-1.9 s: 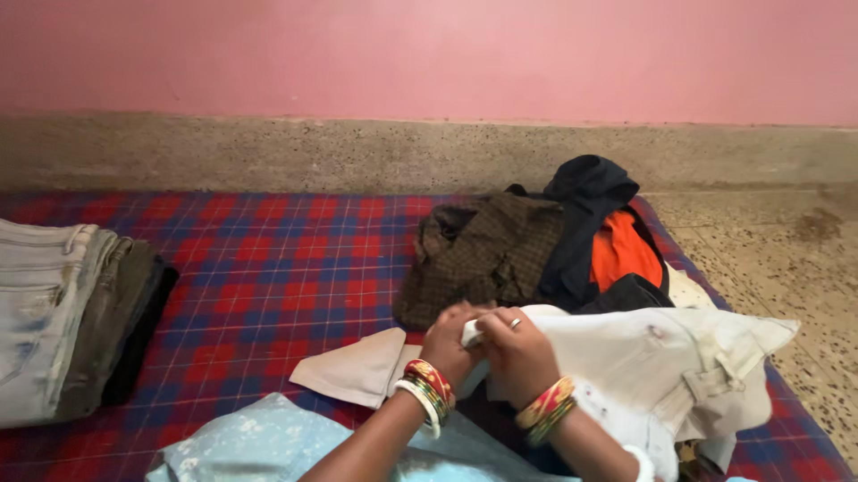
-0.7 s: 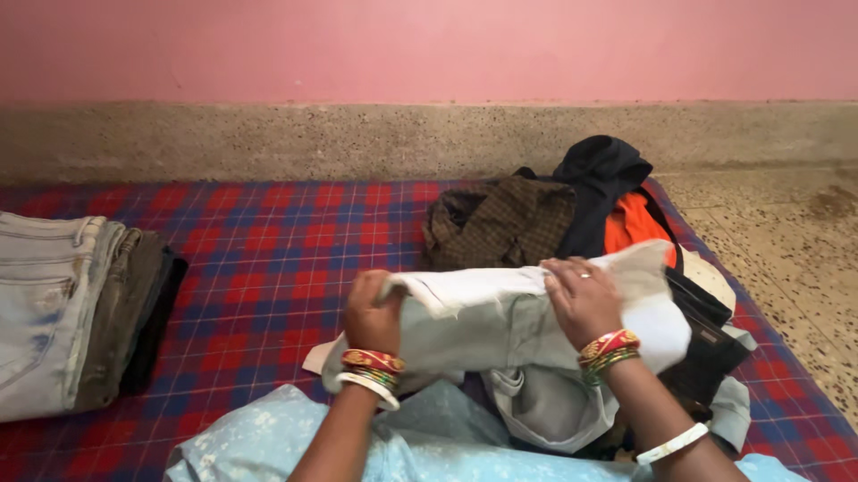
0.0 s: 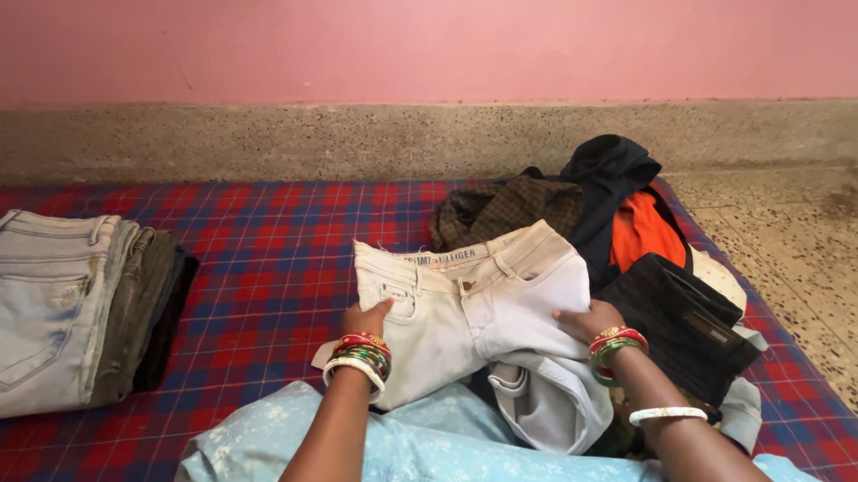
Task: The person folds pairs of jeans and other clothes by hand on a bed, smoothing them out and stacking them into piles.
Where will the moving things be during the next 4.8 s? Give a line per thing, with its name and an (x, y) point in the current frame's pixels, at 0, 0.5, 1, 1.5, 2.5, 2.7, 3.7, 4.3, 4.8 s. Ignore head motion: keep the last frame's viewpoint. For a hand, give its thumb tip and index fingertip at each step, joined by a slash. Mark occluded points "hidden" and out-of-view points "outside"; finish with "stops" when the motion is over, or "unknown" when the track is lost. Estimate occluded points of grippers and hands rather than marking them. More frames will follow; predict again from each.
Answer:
off-white jeans: (483, 328) (502, 291) (482, 335) (484, 330) (444, 300) (418, 273) (374, 245) (392, 222) (422, 304)
left hand: (389, 300)/(381, 301) (387, 278)/(387, 290) (366, 290)/(367, 290) (361, 283)/(363, 284) (337, 234)/(350, 242) (323, 163)/(338, 164) (234, 113)/(252, 110) (215, 135)/(122, 161) (387, 288)/(395, 255)
right hand: (557, 316)/(571, 313) (615, 240)/(616, 240) (568, 298)/(561, 296) (560, 265)/(560, 254) (519, 324)/(526, 301) (494, 337)/(499, 315) (415, 343)/(429, 315) (527, 215)/(522, 203) (464, 315)/(467, 288)

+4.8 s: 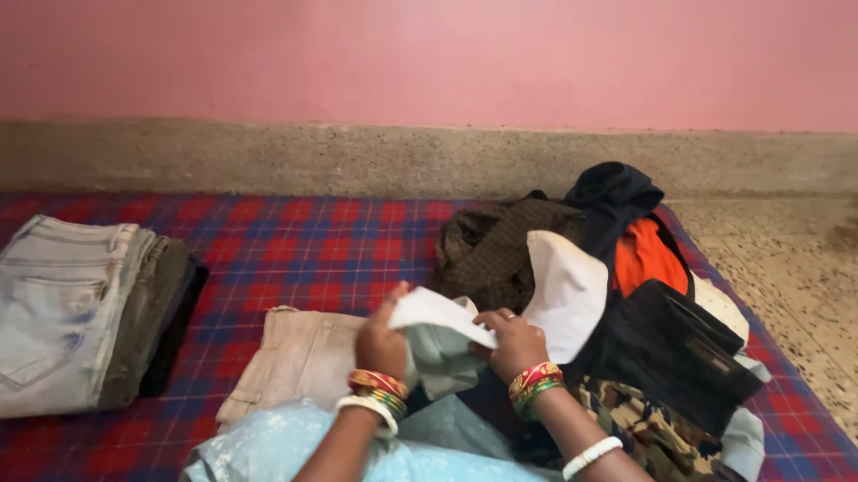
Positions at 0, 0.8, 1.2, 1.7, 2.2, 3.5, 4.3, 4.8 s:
off-white jeans: (429, 335) (427, 324) (398, 303) (415, 348) (432, 349) (420, 348) (396, 347) (367, 349)
left hand: (395, 318)/(405, 285) (395, 316)/(400, 287) (352, 281)/(348, 261) (411, 323)/(410, 300) (419, 344)/(433, 300) (385, 321)/(407, 284) (320, 311)/(324, 282) (436, 355)/(446, 338)
right hand: (470, 347)/(474, 319) (445, 350)/(479, 331) (564, 242)/(555, 240) (513, 349)/(520, 335) (591, 316)/(576, 314) (533, 316)/(521, 307) (474, 413)/(470, 362) (472, 376)/(462, 356)

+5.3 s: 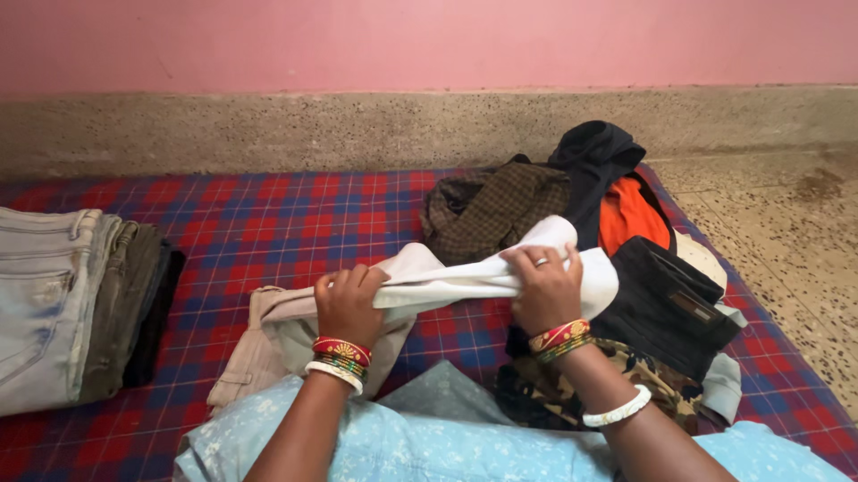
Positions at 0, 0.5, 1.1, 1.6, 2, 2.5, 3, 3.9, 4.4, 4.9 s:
off-white jeans: (391, 301) (349, 329) (349, 330) (354, 328) (362, 325) (365, 327) (357, 330) (354, 331) (362, 335) (378, 339)
left hand: (377, 295)/(386, 281) (447, 339)/(439, 333) (447, 345)/(457, 320) (432, 319)/(429, 308) (458, 329)/(459, 326) (459, 339)/(461, 311) (450, 309)/(459, 314) (457, 324)/(458, 320) (469, 324)/(471, 316) (508, 310)/(508, 304)
right hand: (522, 289)/(506, 260) (476, 345)/(466, 323) (503, 330)/(484, 311) (491, 342)/(489, 327) (494, 340)/(471, 292) (484, 320)/(479, 295) (481, 318)/(474, 302) (475, 326)/(479, 299) (483, 323)/(477, 293) (523, 315)/(519, 295)

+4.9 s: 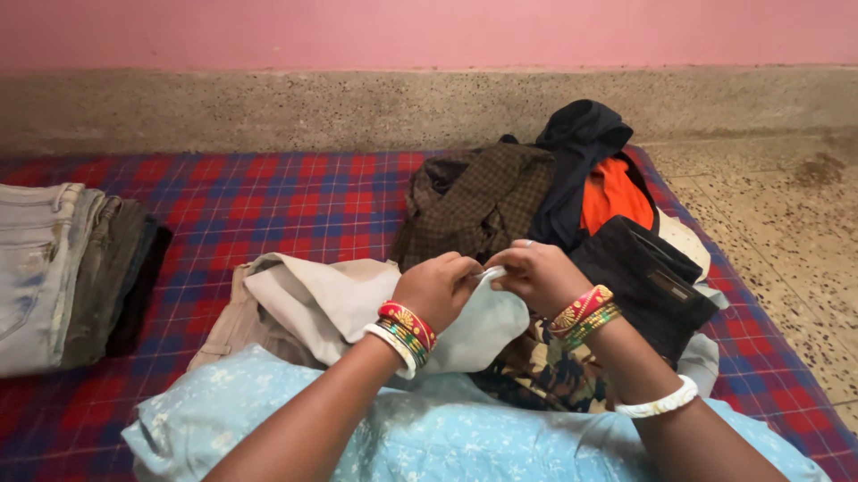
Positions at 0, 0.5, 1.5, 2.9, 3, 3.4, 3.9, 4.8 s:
off-white jeans: (346, 308) (354, 278) (349, 282) (410, 271) (411, 270) (403, 270) (422, 293) (427, 258)
left hand: (475, 281)/(476, 276) (433, 253)/(436, 243) (425, 283)/(424, 282) (382, 262)/(379, 248) (382, 259)/(371, 237) (331, 238)/(326, 242) (380, 295)/(384, 296) (422, 281)/(420, 260)
right hand: (491, 288)/(488, 268) (598, 205)/(607, 192) (607, 204)/(615, 198) (689, 192)/(694, 189) (687, 192)/(696, 191) (630, 206)/(634, 200) (634, 304)/(632, 300) (492, 264)/(477, 254)

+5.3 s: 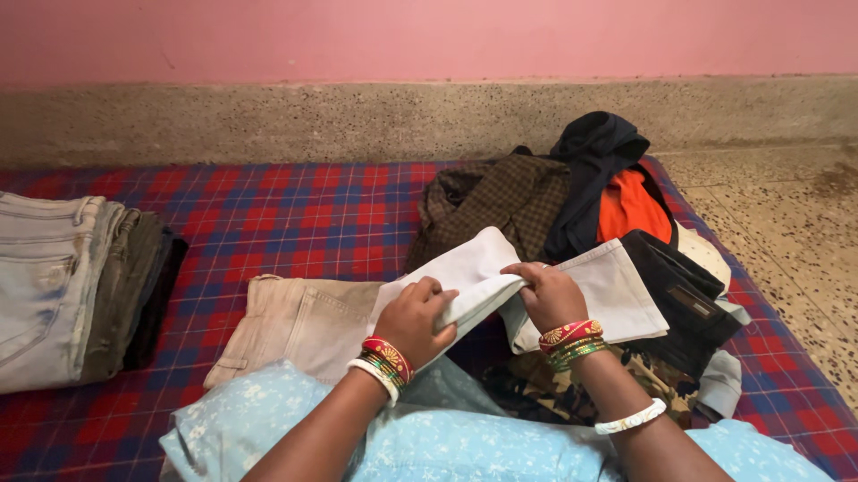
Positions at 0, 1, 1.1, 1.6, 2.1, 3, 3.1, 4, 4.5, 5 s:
off-white jeans: (436, 281) (427, 283) (426, 278) (435, 298) (442, 255) (349, 290) (350, 295) (390, 301) (392, 303) (337, 283)
left hand: (454, 321)/(455, 293) (409, 304)/(406, 292) (402, 290)/(403, 276) (433, 320)/(430, 307) (361, 264)/(363, 263) (406, 282)/(407, 263) (436, 306)/(436, 283) (450, 354)/(462, 322) (491, 365)/(493, 352) (418, 268)/(445, 283)
right hand: (520, 286)/(505, 271) (539, 271)/(524, 257) (538, 274)/(525, 257) (516, 290)/(492, 268) (575, 259)/(555, 233) (529, 301)/(524, 288) (572, 301)/(570, 282) (664, 249)/(686, 255) (652, 280)/(675, 280) (524, 264)/(523, 244)

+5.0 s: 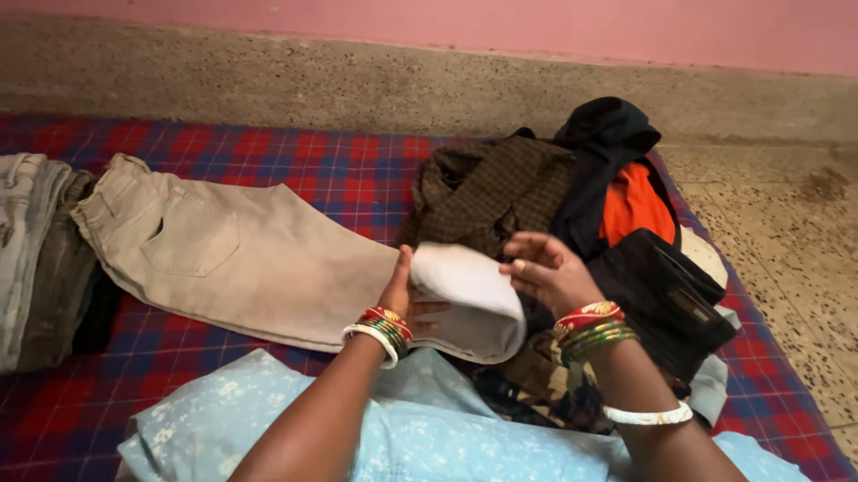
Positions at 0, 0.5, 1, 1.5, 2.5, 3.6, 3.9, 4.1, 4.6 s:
off-white jeans: (315, 274) (301, 273) (294, 272) (297, 277) (302, 268) (334, 268) (422, 269) (383, 264) (353, 276)
left hand: (405, 261)/(433, 278) (368, 304)/(363, 288) (389, 339)/(406, 310) (378, 343)/(394, 322) (308, 245)/(326, 261) (368, 289)/(363, 263) (377, 282)/(379, 271) (332, 235)/(343, 242) (307, 270)/(284, 263)
right hand: (523, 264)/(521, 242) (471, 355)/(466, 330) (480, 325)/(496, 323) (493, 312)/(498, 311) (403, 225)/(411, 232) (460, 263)/(480, 272) (520, 223)/(533, 236) (427, 204)/(441, 202) (387, 256)/(395, 243)

